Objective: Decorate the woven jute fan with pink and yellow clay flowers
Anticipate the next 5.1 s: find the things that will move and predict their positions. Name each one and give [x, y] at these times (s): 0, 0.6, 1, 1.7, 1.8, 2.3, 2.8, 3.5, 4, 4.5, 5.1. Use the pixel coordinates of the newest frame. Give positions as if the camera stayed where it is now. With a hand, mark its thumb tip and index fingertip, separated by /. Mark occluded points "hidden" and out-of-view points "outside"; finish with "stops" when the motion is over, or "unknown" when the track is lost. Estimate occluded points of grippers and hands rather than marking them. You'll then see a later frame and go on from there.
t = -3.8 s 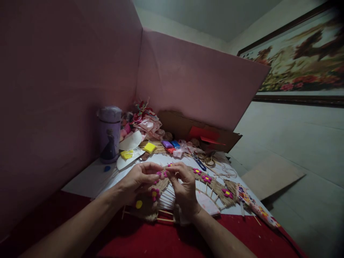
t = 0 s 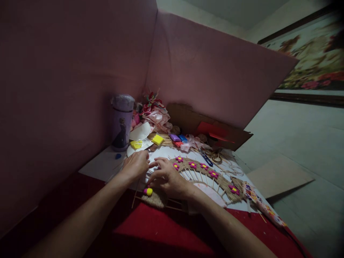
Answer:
left hand: [149, 160]/[148, 160] [147, 161]/[148, 163] [148, 161]/[147, 163] [148, 162]/[148, 163] [148, 162]/[148, 163] [149, 161]/[147, 163] [148, 162]/[148, 163] [148, 162]/[147, 163] [148, 161]/[148, 163] [151, 153]/[148, 157] [161, 152]/[162, 150]
right hand: [150, 186]/[148, 186] [160, 187]/[148, 189] [159, 190]/[150, 188] [153, 201]/[149, 195] [155, 198]/[149, 194] [158, 190]/[150, 189] [158, 188]/[148, 187] [163, 190]/[152, 191] [159, 188]/[150, 186] [154, 191]/[147, 189] [175, 167]/[166, 160]

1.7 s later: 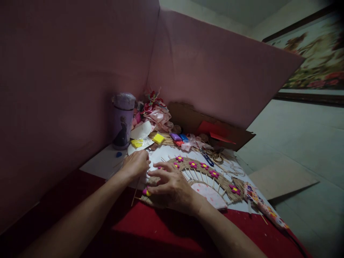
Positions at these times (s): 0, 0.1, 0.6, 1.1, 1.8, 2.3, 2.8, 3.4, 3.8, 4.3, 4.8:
small lump of pink clay: hidden hidden hidden hidden hidden hidden hidden [160, 151] [167, 162] [167, 165] [160, 166]
left hand: [149, 161]/[148, 161] [149, 161]/[148, 161] [149, 160]/[148, 161] [148, 161]/[148, 162] [148, 160]/[148, 162] [148, 160]/[148, 162] [151, 152]/[149, 156] [161, 150]/[162, 149] [169, 163]/[167, 161] [168, 165]/[165, 164] [165, 152]/[163, 157]
right hand: [153, 199]/[148, 194] [155, 197]/[148, 192] [158, 189]/[150, 187] [158, 187]/[148, 185] [162, 189]/[152, 190] [158, 186]/[150, 184] [154, 190]/[147, 187] [175, 166]/[166, 159] [168, 166]/[166, 162] [168, 167]/[167, 168] [174, 161]/[170, 161]

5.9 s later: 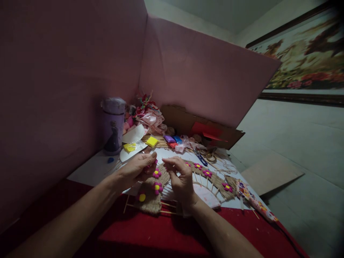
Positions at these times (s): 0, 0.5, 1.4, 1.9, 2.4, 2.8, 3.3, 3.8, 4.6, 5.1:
small lump of pink clay: [155, 162] [144, 168] hidden hidden hidden hidden hidden [145, 163] [149, 163] [151, 163]
left hand: [157, 155]/[153, 167] [158, 156]/[155, 166] [162, 161]/[155, 167] [163, 163]/[160, 166] [155, 157]/[156, 155] [158, 158]/[159, 161] [154, 159]/[156, 156] [151, 159]/[155, 154] [158, 161]/[159, 160] [163, 166]/[158, 168]
right hand: [167, 165]/[162, 161] [168, 165]/[163, 162] [161, 169]/[160, 166] [164, 167]/[161, 165] [166, 165]/[164, 164] [165, 165]/[163, 159] [164, 165]/[165, 160] [166, 163]/[164, 161] [162, 166]/[164, 164] [159, 170]/[162, 163]

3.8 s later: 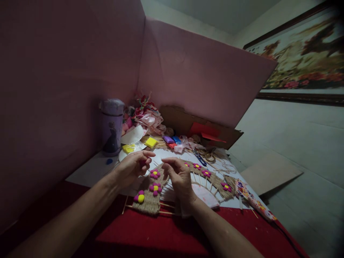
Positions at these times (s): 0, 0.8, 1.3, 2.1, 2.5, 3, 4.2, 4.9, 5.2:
pink clay petal: [163, 163] [162, 165] [160, 167] [162, 164] [162, 163] [159, 167] [146, 194] stops
small lump of pink clay: [144, 164] [148, 164] [150, 164] [156, 163] hidden hidden hidden hidden hidden
left hand: [149, 160]/[154, 155] [156, 161]/[158, 160] [161, 167]/[157, 169] [158, 158]/[156, 167] [160, 162]/[156, 167] [160, 160]/[154, 172] [151, 157]/[149, 164] stops
right hand: [164, 164]/[163, 161] [161, 167]/[162, 165] [158, 171]/[161, 164] [164, 166]/[163, 168] [165, 166]/[162, 167] [160, 169]/[159, 170] [147, 195]/[149, 193] [147, 196]/[145, 196] [154, 198]/[145, 195]

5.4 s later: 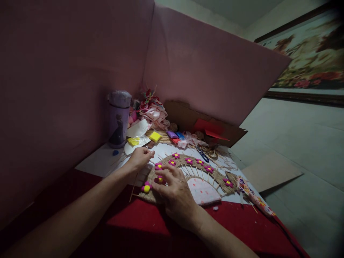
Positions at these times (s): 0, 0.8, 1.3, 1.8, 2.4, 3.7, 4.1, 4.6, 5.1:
small lump of pink clay: hidden hidden [157, 150] [163, 157] [165, 159] [168, 157] [173, 157] stops
left hand: [157, 152]/[154, 158] [155, 149]/[152, 153] [157, 149]/[157, 145] [165, 154]/[160, 157] [166, 159]/[165, 158] [168, 158]/[167, 160] [163, 152]/[162, 152] [162, 152]/[164, 150] [164, 151]/[164, 156]
right hand: [160, 193]/[149, 185] [159, 191]/[149, 186] [168, 164]/[159, 156] [165, 161]/[163, 159] [167, 163]/[163, 159] [169, 159]/[170, 158] [174, 157]/[172, 154] [176, 153]/[174, 154] [175, 154]/[172, 154]

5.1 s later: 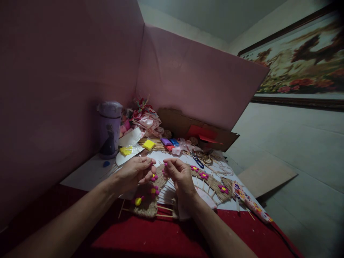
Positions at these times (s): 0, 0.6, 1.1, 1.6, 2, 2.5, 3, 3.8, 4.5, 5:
small lump of pink clay: [166, 165] [168, 163] [165, 166] [160, 170] [159, 170] [155, 168] [152, 166] [154, 165] [152, 165] hidden
left hand: [156, 160]/[156, 165] [153, 159]/[155, 159] [157, 166]/[157, 162] [161, 169]/[159, 172] [162, 170]/[158, 174] [156, 162]/[158, 161] [155, 161]/[156, 160] [154, 162]/[157, 161] [156, 166]/[156, 161] [152, 157]/[149, 158]
right hand: [167, 163]/[165, 163] [170, 160]/[167, 160] [164, 167]/[166, 162] [158, 173]/[160, 170] [158, 173]/[158, 171] [168, 163]/[168, 160] [169, 162]/[169, 159] [170, 161]/[168, 159] [168, 164]/[165, 162] [171, 162]/[165, 166]

